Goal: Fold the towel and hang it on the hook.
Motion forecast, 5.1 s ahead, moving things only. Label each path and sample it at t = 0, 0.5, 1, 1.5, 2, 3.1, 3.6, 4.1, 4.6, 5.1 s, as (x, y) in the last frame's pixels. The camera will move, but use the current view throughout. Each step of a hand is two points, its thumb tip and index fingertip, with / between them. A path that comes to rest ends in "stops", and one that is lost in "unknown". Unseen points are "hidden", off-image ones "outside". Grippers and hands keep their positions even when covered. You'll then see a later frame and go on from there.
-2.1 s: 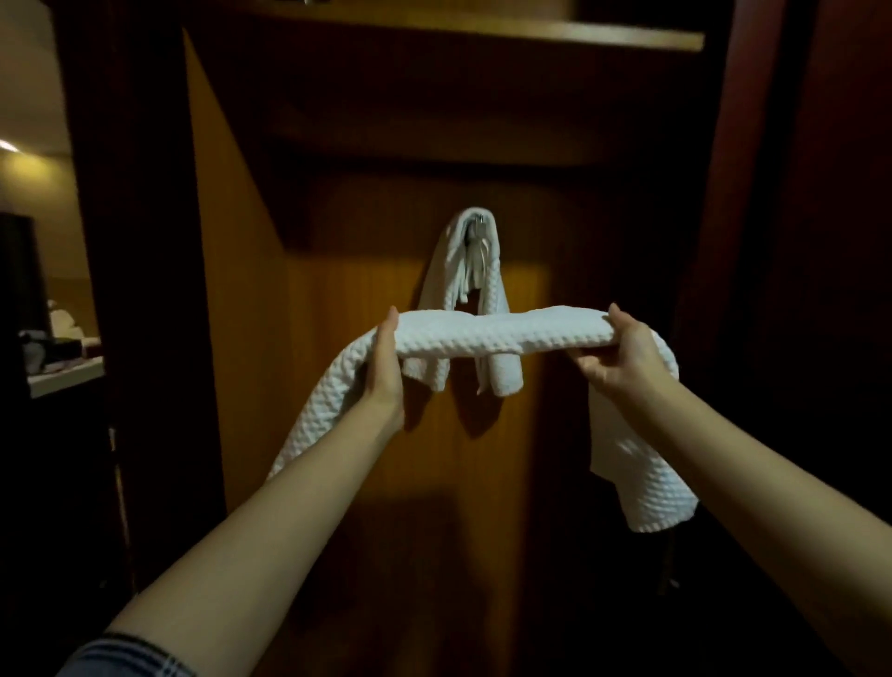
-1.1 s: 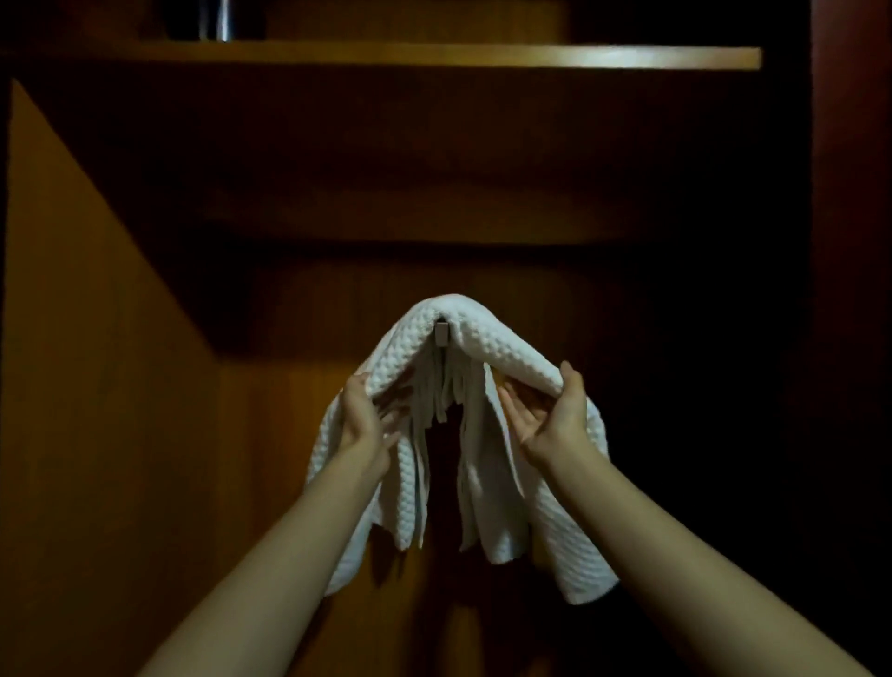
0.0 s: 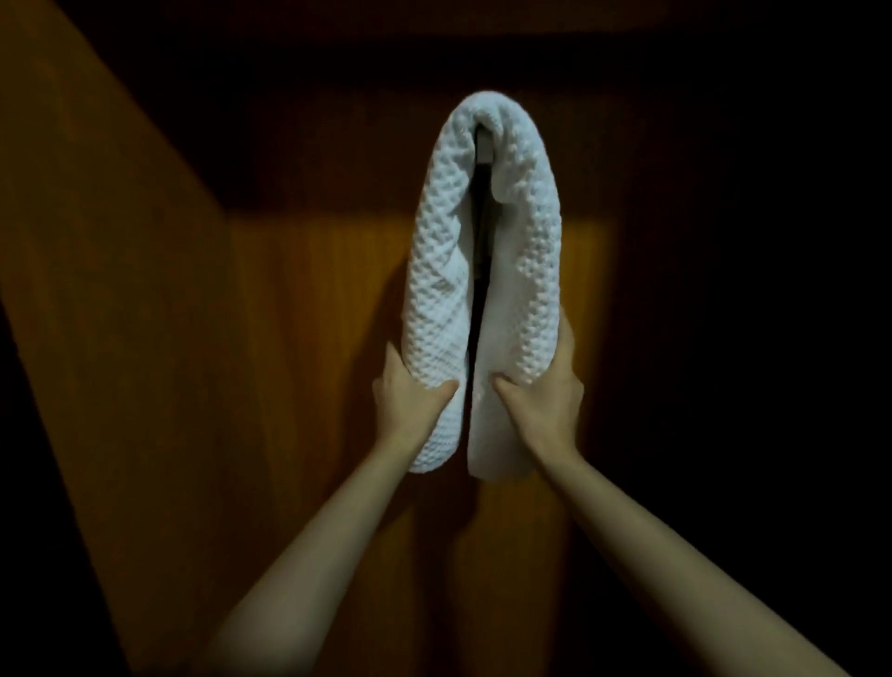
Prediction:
white waffle-textured towel: (491, 279) (493, 266) (523, 320) (481, 425) stops
left hand: (448, 377)/(395, 338) (430, 432)/(415, 435) (453, 494)/(441, 488) outside unknown
right hand: (503, 367)/(562, 301) (496, 428)/(514, 396) outside/(460, 660) outside unknown

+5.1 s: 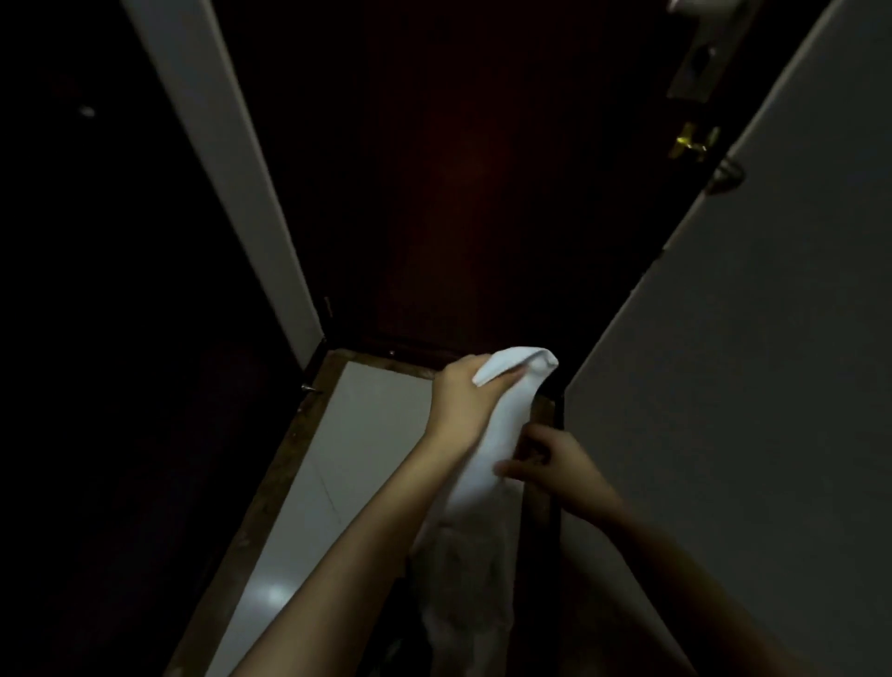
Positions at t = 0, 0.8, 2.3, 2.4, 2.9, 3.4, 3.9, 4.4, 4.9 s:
smooth white towel: (474, 510) outside hidden hidden hidden hidden hidden hidden hidden
left hand: (520, 369)/(513, 373) outside unknown
right hand: (491, 466)/(496, 451) outside unknown

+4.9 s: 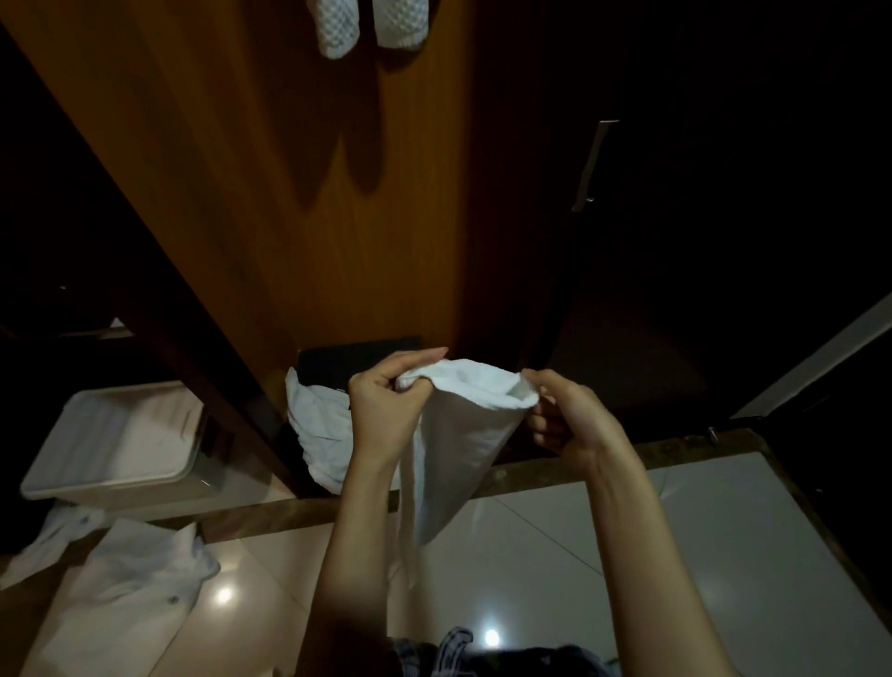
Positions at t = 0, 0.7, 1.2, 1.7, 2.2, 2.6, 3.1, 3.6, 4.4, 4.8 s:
smooth white towel: (460, 440) (477, 432) (469, 452) (474, 471) (511, 486) (481, 455) (501, 465) (519, 486) (482, 491) (468, 463)
left hand: (426, 378)/(443, 348) (446, 368)/(465, 334) (474, 381)/(452, 314) (476, 391)/(472, 351) (485, 401)/(491, 401) (469, 367)/(480, 367) (493, 363)/(511, 390) (503, 368)/(521, 393) (490, 439)/(505, 412) (436, 396)/(460, 361)
right hand: (520, 376)/(525, 399) (520, 316)/(537, 288) (469, 398)/(488, 376) (458, 395)/(476, 395) (496, 409)/(497, 404) (501, 407)/(499, 408) (493, 390)/(506, 384) (493, 407)/(504, 395) (475, 437)/(487, 418) (478, 436)/(503, 427)

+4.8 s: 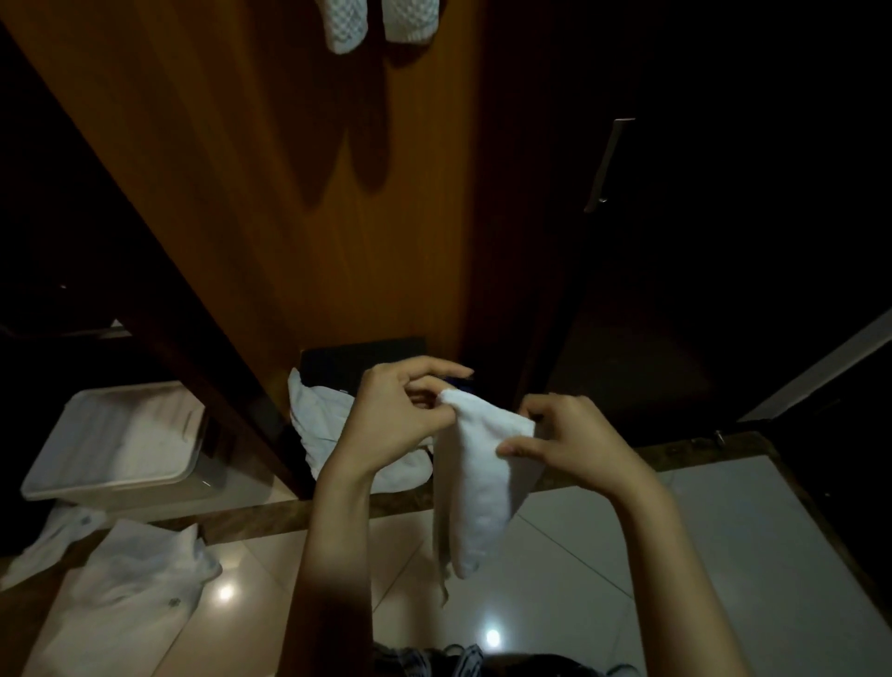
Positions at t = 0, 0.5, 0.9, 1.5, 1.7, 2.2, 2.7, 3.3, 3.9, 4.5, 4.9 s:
smooth white towel: (481, 477) (456, 429) (468, 444) (488, 459) (495, 477) (488, 470) (475, 463) (476, 460) (512, 479) (498, 477) (486, 487)
left hand: (448, 407)/(473, 371) (417, 372)/(430, 350) (405, 377)/(417, 367) (415, 411)/(462, 406) (421, 420)/(464, 438) (450, 410)/(476, 384) (443, 403)/(472, 362) (475, 401)/(468, 366) (506, 405)/(517, 390) (504, 398)/(518, 391) (499, 418)/(501, 395)
right hand: (491, 448)/(517, 439) (532, 385)/(532, 376) (529, 372)/(526, 369) (567, 375)/(565, 384) (549, 397)/(548, 397) (537, 399)/(547, 400) (505, 415)/(474, 382) (512, 435)/(504, 422) (504, 420)/(512, 406) (507, 404)/(518, 393) (501, 410)/(514, 391)

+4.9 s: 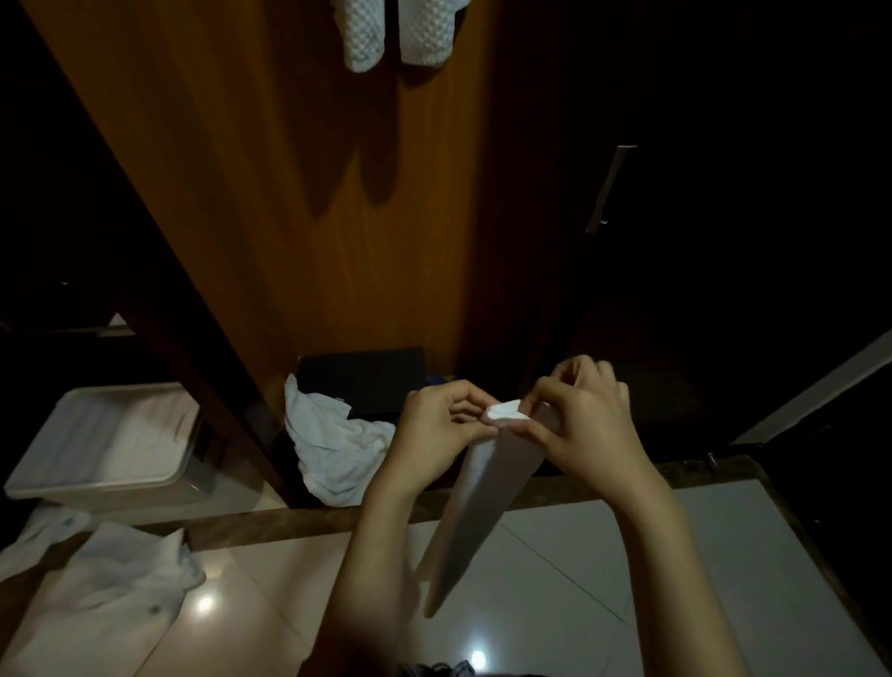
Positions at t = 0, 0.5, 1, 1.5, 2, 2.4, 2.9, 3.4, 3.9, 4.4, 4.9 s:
smooth white towel: (485, 496) (492, 464) (498, 461) (510, 443) (518, 420) (492, 396) (506, 333) (502, 225) (513, 262) (509, 262) (526, 248)
left hand: (500, 428)/(503, 405) (504, 409)/(513, 397) (511, 433)/(500, 370) (531, 478)/(514, 417) (533, 437)/(518, 408) (523, 310)/(508, 302) (484, 217)/(515, 227) (527, 139)/(507, 195) (539, 110)/(498, 157) (540, 110)/(496, 151) (565, 90)/(529, 132)
right hand: (502, 420)/(515, 402) (535, 415)/(534, 376) (526, 397)/(524, 375) (538, 360)/(542, 345) (552, 321)/(541, 317) (524, 361)/(513, 348) (517, 259)/(509, 236) (534, 294)/(543, 286) (495, 311)/(527, 271) (522, 291)/(522, 284) (498, 308)/(511, 303)

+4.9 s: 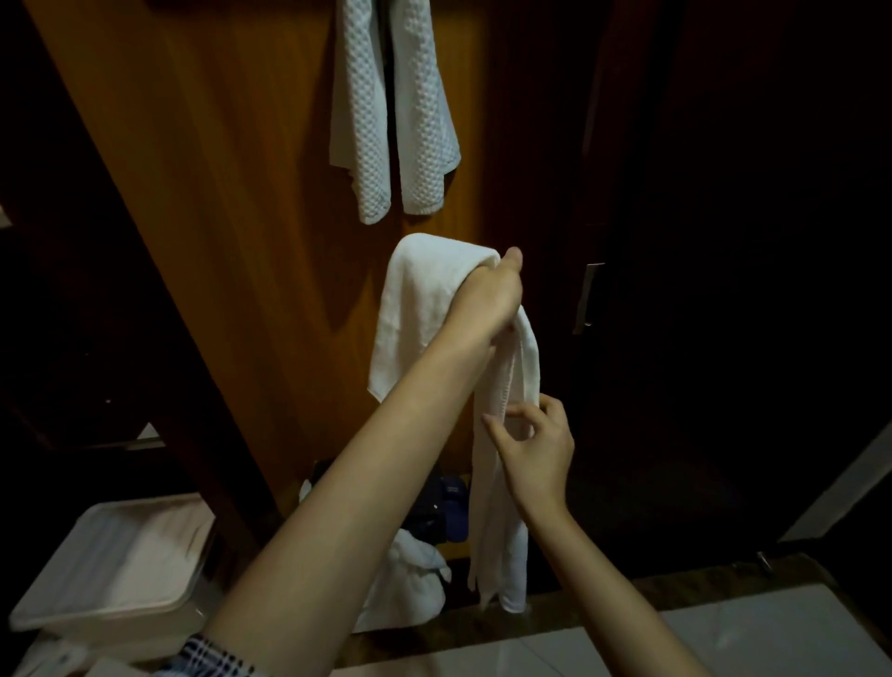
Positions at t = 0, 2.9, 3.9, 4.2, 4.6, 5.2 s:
smooth white towel: (505, 363) (459, 444) (462, 474) (440, 472) (433, 467) (386, 485)
left hand: (516, 250)/(497, 274) (447, 433)/(420, 441) (404, 465)/(408, 474) (416, 455)/(408, 473) (425, 452)/(408, 465) (364, 462)/(354, 476)
right hand: (487, 414)/(499, 409) (541, 452)/(516, 442) (546, 455)/(521, 454) (511, 487)/(485, 497) (486, 555)/(463, 546) (436, 607)/(422, 599)

